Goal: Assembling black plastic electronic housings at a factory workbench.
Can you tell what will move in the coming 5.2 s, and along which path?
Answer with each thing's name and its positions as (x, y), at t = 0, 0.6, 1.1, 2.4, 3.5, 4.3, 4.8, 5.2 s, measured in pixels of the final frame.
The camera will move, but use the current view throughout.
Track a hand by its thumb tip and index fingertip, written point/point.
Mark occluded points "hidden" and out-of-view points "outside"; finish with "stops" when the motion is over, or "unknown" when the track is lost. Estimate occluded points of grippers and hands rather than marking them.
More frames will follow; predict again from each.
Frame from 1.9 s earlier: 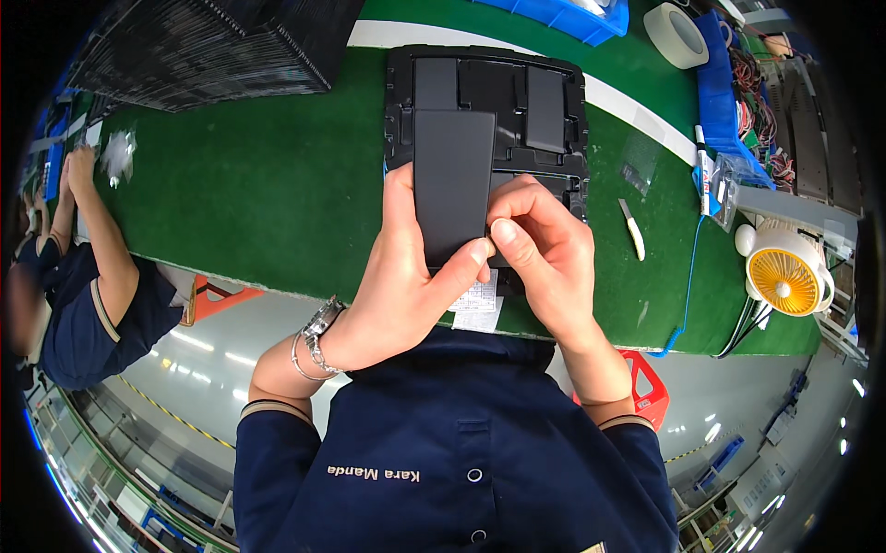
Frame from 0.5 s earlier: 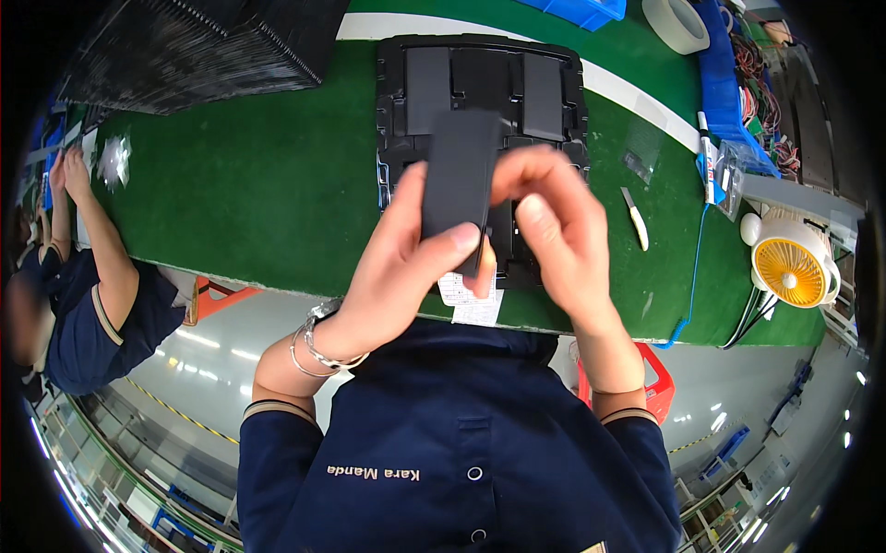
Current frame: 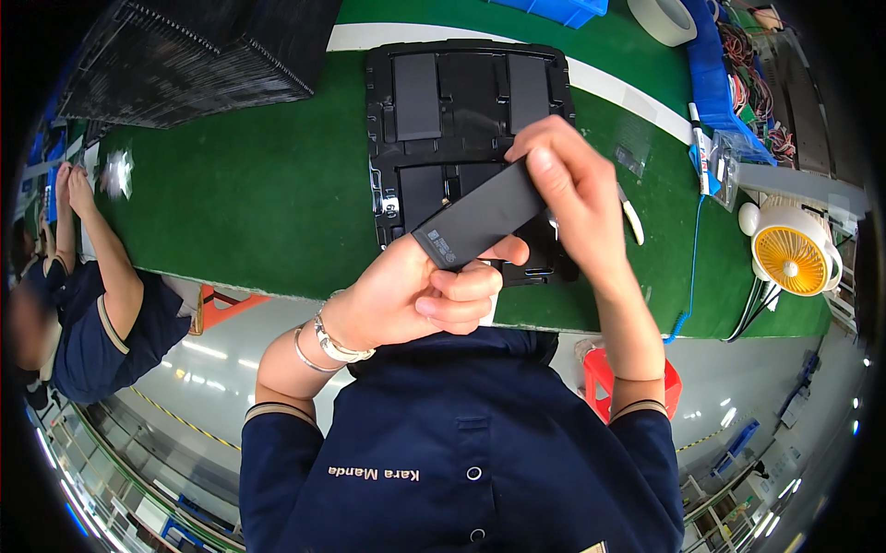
black rectangular plastic housing: (485, 216) (461, 163) (467, 130) (467, 130) (467, 130) (467, 130) (467, 130) (453, 146)
black rectangular plastic housing: (529, 93) (521, 132) hidden (457, 182) (509, 208) (512, 139) stops
black plastic tray with white label: (471, 160) (471, 160) (471, 160) (471, 160) (471, 160) (471, 160) (461, 218) (448, 253)
left hand: (477, 232)/(527, 262) (441, 189)/(455, 160) (484, 165)/(519, 171) (489, 238)/(451, 161) (503, 218)/(493, 191) (348, 228)/(322, 186) (352, 318)/(357, 301) (357, 313)/(367, 272)
right hand: (522, 154)/(525, 159) (521, 169)/(525, 123) (560, 167)/(563, 161) (502, 222)/(499, 224) (535, 167)/(522, 138) (553, 157)/(568, 110) (544, 181)/(558, 134) (585, 141)/(599, 108)

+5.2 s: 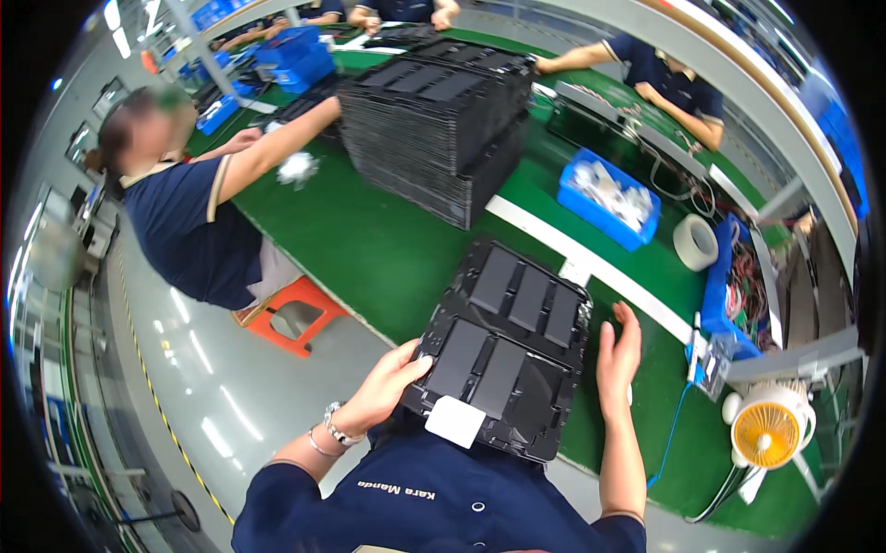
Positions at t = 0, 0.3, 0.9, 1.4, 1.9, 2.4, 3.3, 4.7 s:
black rectangular plastic housing: (530, 297) (545, 229) (440, 39) (460, 52) (465, 53) (477, 57) stops
black rectangular plastic housing: (562, 315) (594, 251) (480, 49) (489, 58) (492, 60) (500, 64) stops
black plastic tray with white label: (509, 341) (511, 297) (422, 67) (435, 76) (436, 76) (447, 74) stops
left hand: (431, 360)/(447, 345) (404, 305)/(428, 280) (315, 79)/(330, 80) (354, 74)/(352, 79) (349, 73)/(354, 81) (358, 66)/(362, 75) (424, 131)/(446, 87) (430, 131)/(449, 92)
right hand: (608, 327)/(623, 306) (626, 324)/(637, 305) (610, 326)/(614, 309) (610, 328)/(613, 312) (606, 330)/(609, 316) (601, 332)/(604, 318) stops

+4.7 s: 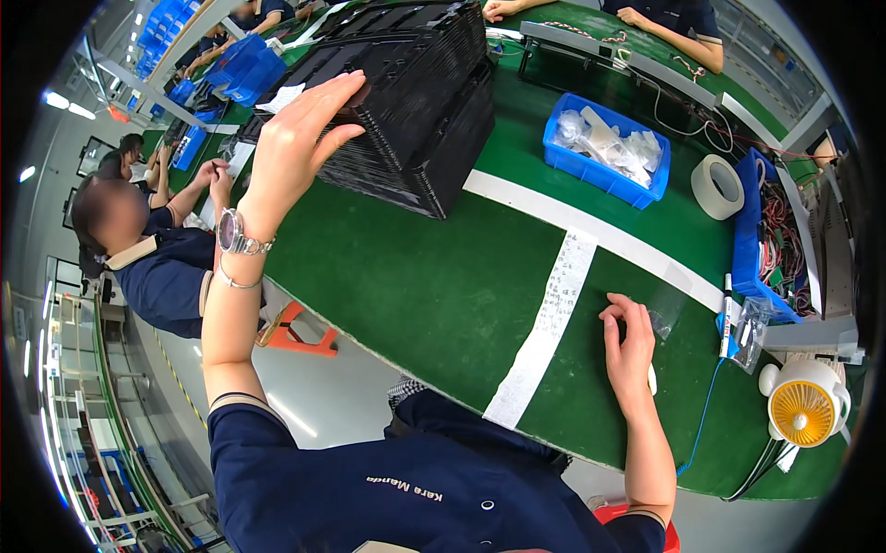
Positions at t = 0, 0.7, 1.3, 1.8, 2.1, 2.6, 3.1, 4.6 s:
left hand: (358, 128)/(363, 76) (363, 133)/(362, 76) (366, 139)/(361, 77) (369, 144)/(362, 76) (368, 142)/(357, 76) (374, 150)/(357, 77) (372, 149)/(360, 78) (377, 162)/(353, 76)

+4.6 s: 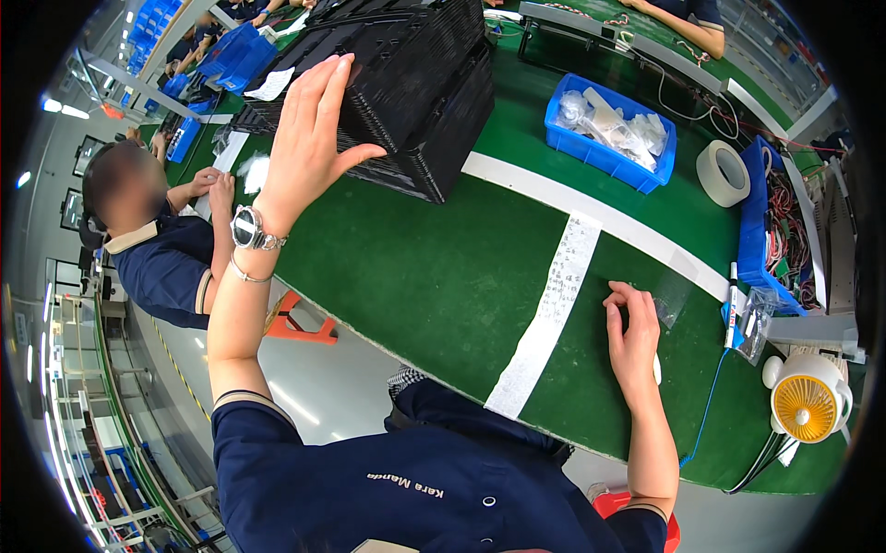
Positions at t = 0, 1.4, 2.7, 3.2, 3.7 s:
left hand: (373, 144)/(345, 56) (544, 287)/(564, 268) (545, 297)/(565, 280) (545, 294)/(563, 281) (546, 295)/(561, 287)

